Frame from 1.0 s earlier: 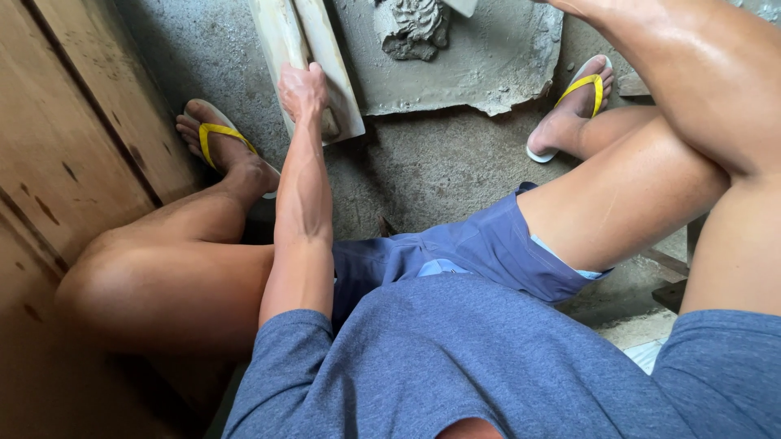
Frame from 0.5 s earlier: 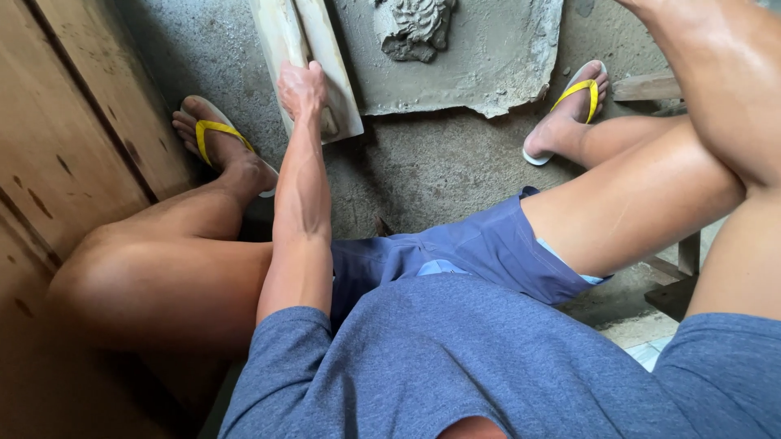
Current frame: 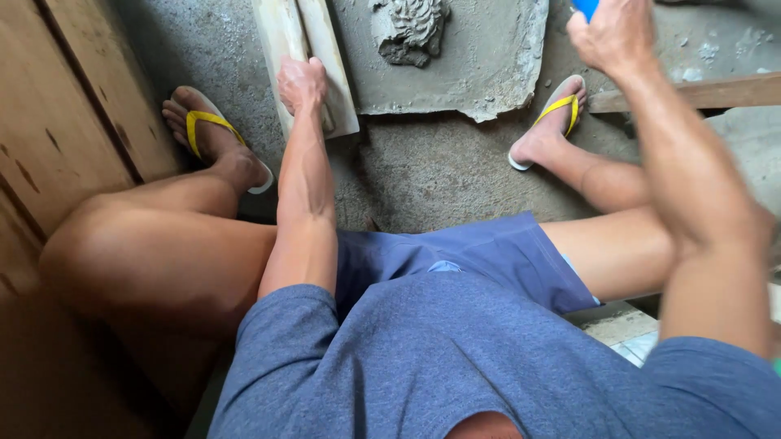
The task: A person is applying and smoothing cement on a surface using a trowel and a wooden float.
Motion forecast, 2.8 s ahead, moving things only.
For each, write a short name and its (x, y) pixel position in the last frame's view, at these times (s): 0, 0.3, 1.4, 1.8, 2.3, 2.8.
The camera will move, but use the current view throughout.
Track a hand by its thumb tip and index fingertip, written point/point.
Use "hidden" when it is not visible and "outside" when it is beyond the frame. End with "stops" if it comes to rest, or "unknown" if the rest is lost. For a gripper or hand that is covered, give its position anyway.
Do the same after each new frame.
metal trowel with blue handle: (586, 7) (514, 13) (481, 43) (474, 43) (471, 30) (494, 48)
right hand: (574, 26)/(593, 16) (489, 34)/(503, 40) (485, 77)/(489, 76) (476, 76)/(483, 77) (473, 60)/(481, 47) (489, 81)/(496, 83)

